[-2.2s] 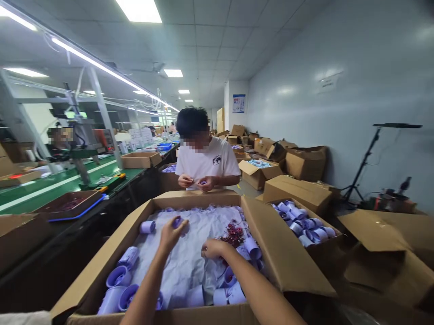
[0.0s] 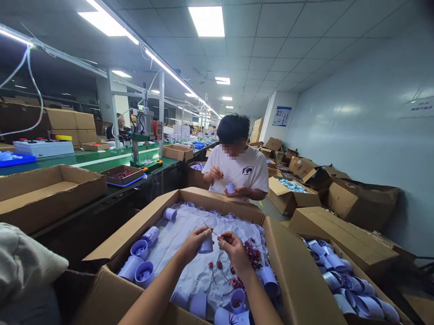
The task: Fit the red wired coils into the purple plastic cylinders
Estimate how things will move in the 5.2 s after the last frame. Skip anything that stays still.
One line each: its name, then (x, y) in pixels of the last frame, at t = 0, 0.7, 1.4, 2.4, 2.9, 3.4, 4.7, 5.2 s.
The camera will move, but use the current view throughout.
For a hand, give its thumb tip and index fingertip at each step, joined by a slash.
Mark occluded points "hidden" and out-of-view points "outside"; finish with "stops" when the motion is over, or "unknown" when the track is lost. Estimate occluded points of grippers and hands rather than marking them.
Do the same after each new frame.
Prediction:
purple plastic cylinder: (206, 244) (204, 246) (201, 230) (203, 232) (202, 231) (211, 238) (215, 248) (215, 248)
red wired coil: (220, 238) (234, 231) (220, 243) (217, 244) (216, 243) (219, 239) hidden hidden
left hand: (212, 231)/(213, 230) (213, 240)/(205, 227) (207, 235)/(202, 222) (206, 236)/(204, 223) (207, 234)/(202, 222) (211, 244)/(214, 228) (217, 250)/(221, 243) (213, 251)/(220, 245)
right hand: (219, 241)/(221, 237) (237, 231)/(235, 228) (218, 246)/(218, 244) (212, 247)/(215, 244) (212, 247)/(213, 244) (218, 240)/(215, 235) (218, 248)/(217, 239) (219, 249)/(217, 240)

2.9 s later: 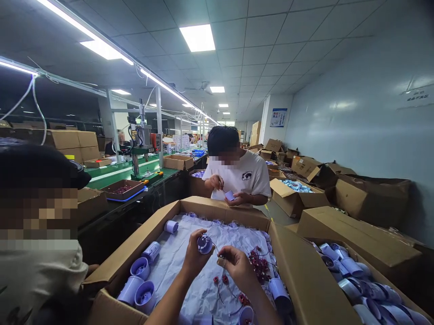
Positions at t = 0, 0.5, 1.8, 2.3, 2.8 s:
purple plastic cylinder: (204, 244) (214, 250) (219, 262) stops
left hand: (210, 246)/(204, 234) (215, 257)/(217, 239) (222, 263)/(225, 255) (218, 265)/(224, 257) (217, 265)/(223, 257)
right hand: (215, 261)/(217, 258) (221, 252)/(218, 247) (222, 261)/(221, 251) (224, 262)/(220, 252) (222, 264)/(217, 258)

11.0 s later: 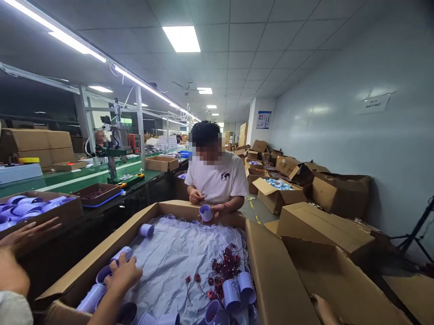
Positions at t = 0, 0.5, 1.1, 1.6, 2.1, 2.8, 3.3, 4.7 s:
empty shallow cardboard box: (336, 284) (306, 269) stops
left hand: (136, 270)/(137, 263) (183, 243)/(185, 245) (196, 257)/(201, 259) (199, 257)/(204, 261) (199, 253)/(205, 251) (198, 256)/(199, 261) (200, 248)/(203, 252) (200, 245)/(201, 253)
right hand: (308, 294)/(304, 292) (250, 228)/(250, 232) (198, 243)/(196, 249) (202, 242)/(195, 251) (203, 241)/(197, 247) (199, 247)/(201, 249) (200, 245)/(203, 244) (203, 244)/(204, 239)

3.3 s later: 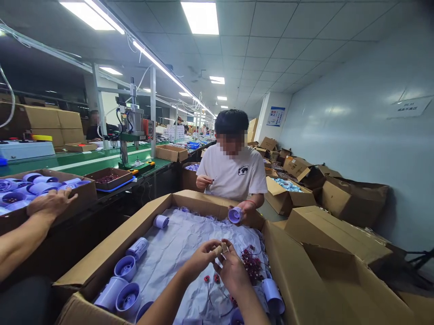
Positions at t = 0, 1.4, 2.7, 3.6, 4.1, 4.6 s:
left hand: (224, 248)/(225, 252) (224, 244)/(222, 252) (221, 243)/(223, 256) (220, 244)/(216, 250) (224, 250)/(219, 255) (222, 248)/(218, 254)
right hand: (224, 245)/(224, 243) (227, 244)/(224, 238) (217, 246)/(218, 249) (214, 253)/(220, 246) (215, 252)/(221, 248) (218, 254)/(223, 244)

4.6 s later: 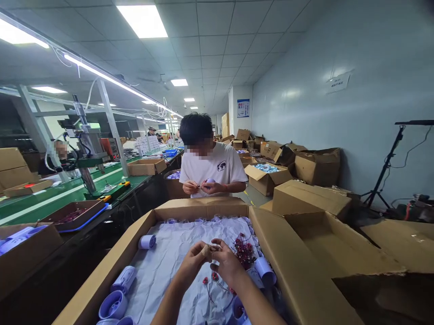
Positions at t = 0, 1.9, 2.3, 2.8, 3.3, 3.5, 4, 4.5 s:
purple plastic cylinder: hidden hidden (203, 263) (200, 257) (199, 255) (198, 257) (199, 258) (195, 238)
right hand: (210, 255)/(213, 243) (215, 239)/(218, 238) (217, 240)/(221, 239) (212, 242)/(217, 243) (216, 243)/(215, 241) (214, 247)/(214, 243) (215, 247)/(213, 242) (222, 242)/(221, 239)

